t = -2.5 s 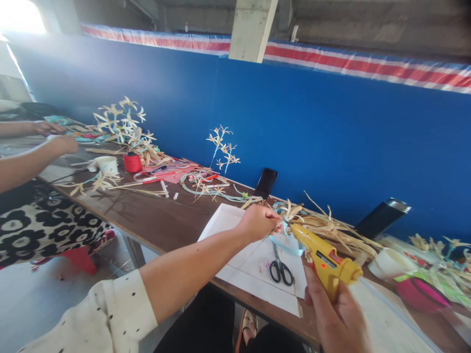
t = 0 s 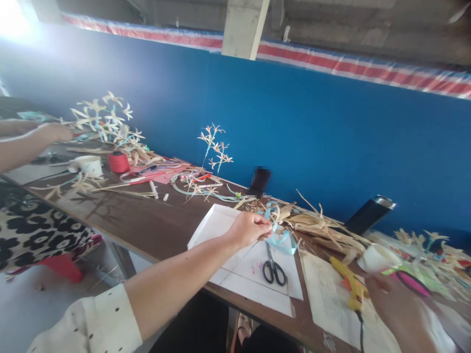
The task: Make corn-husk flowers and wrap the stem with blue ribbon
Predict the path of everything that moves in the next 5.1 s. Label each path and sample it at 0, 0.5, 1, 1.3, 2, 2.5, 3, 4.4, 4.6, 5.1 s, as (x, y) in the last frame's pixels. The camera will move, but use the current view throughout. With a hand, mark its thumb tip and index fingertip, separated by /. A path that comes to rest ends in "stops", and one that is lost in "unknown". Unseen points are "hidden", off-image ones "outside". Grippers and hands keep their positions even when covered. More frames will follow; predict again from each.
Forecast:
right hand: (363, 271)/(366, 277) (286, 234)/(282, 226) (281, 230)/(280, 226) (281, 231)/(282, 227) (282, 231)/(283, 226) (281, 232)/(287, 213) (282, 233)/(285, 215) (281, 237)/(282, 227) (282, 237)/(284, 231) (280, 239)/(282, 234)

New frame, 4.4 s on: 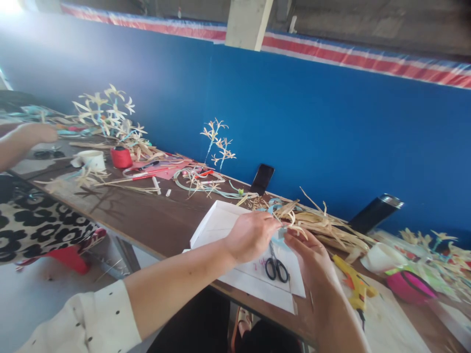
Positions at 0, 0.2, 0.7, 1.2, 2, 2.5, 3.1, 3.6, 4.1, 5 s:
corn-husk flower with blue ribbon: (284, 229) (284, 230) (285, 230) (285, 229) (289, 237) (287, 239) (288, 237) (287, 237) (286, 239) (282, 238)
left hand: (279, 230)/(285, 230) (278, 232)/(282, 231) (277, 233)/(279, 229) (278, 235)/(274, 234) (282, 244)/(278, 242) (280, 247)/(277, 245) (279, 244)/(275, 244) (275, 244)/(272, 244) (273, 245)/(271, 245) (268, 242)/(279, 228)
right hand: (286, 235)/(287, 225) (288, 235)/(289, 230) (285, 237)/(287, 232) (285, 237)/(286, 233) (288, 230)/(286, 236) (284, 235)/(287, 242) (286, 238)/(289, 240) (284, 239)/(287, 241) (282, 240)/(285, 241) (283, 237)/(284, 238)

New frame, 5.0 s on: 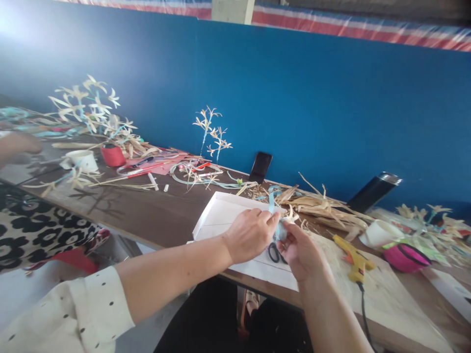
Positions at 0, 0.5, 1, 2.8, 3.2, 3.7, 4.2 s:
yellow hot glue gun: (354, 257) (354, 257) (354, 257) (359, 258) (357, 256) (399, 254) (385, 258)
left hand: (269, 228)/(280, 213) (284, 227)/(281, 225) (279, 227)/(280, 226) (274, 223)/(275, 227) (274, 221)/(273, 225) (277, 219)/(277, 222) (279, 217)/(278, 219)
right hand: (284, 221)/(285, 223) (286, 224)/(287, 227) (286, 224)/(286, 226) (359, 268)/(370, 291) (351, 261)/(359, 274) (380, 265)/(385, 272) (352, 271)/(343, 268)

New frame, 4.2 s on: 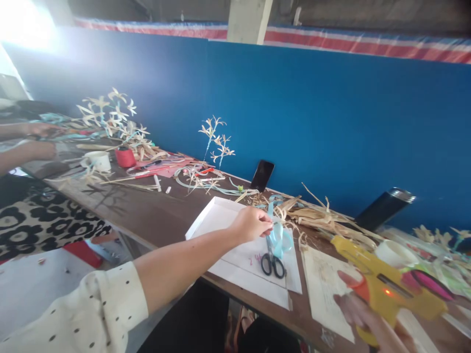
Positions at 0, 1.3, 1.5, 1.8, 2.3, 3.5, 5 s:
yellow hot glue gun: (381, 281) (316, 260) (315, 261) (315, 259) (316, 258) (381, 282) hidden
right hand: (344, 292)/(337, 288) (299, 273)/(298, 273) (298, 272)/(298, 272) (298, 273)/(298, 272) (299, 271)/(298, 269) (343, 286)/(345, 293) unknown

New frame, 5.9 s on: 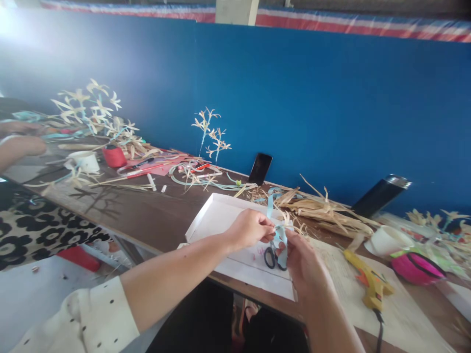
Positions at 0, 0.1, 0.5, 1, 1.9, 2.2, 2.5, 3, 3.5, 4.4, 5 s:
corn-husk flower with blue ribbon: (280, 227) (280, 228) (279, 227) (278, 227) (277, 228) (276, 226) (276, 227) (275, 227) (272, 226) (267, 224) (265, 223)
left hand: (277, 231)/(275, 232) (277, 231)/(275, 233) (277, 232)/(276, 234) (274, 232)/(275, 224) (274, 232)/(278, 226) (272, 229)/(276, 222) (273, 229)/(280, 225) (268, 235)/(275, 235) (265, 235)/(268, 233) (266, 226)/(263, 232) (260, 226)/(254, 235)
right hand: (287, 231)/(283, 231) (286, 230)/(283, 231) (280, 228)/(280, 232) (281, 229)/(280, 233) (279, 229)/(281, 232) (280, 228)/(281, 231) (280, 227)/(279, 230) (277, 227)/(277, 231) (275, 226)/(277, 232) (267, 227)/(270, 232) (264, 227)/(266, 228)

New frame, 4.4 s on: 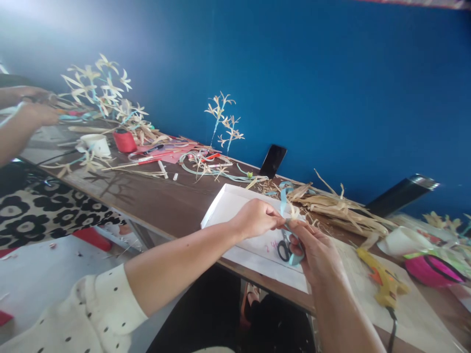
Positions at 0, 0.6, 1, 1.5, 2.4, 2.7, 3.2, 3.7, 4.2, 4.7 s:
left hand: (288, 220)/(283, 226) (281, 220)/(273, 228) (279, 217)/(273, 224) (279, 218)/(273, 226) (280, 223)/(286, 207) (279, 227)/(282, 208) (282, 224)/(279, 231) (287, 228)/(287, 238) (280, 223)/(279, 232) (278, 225)/(276, 233)

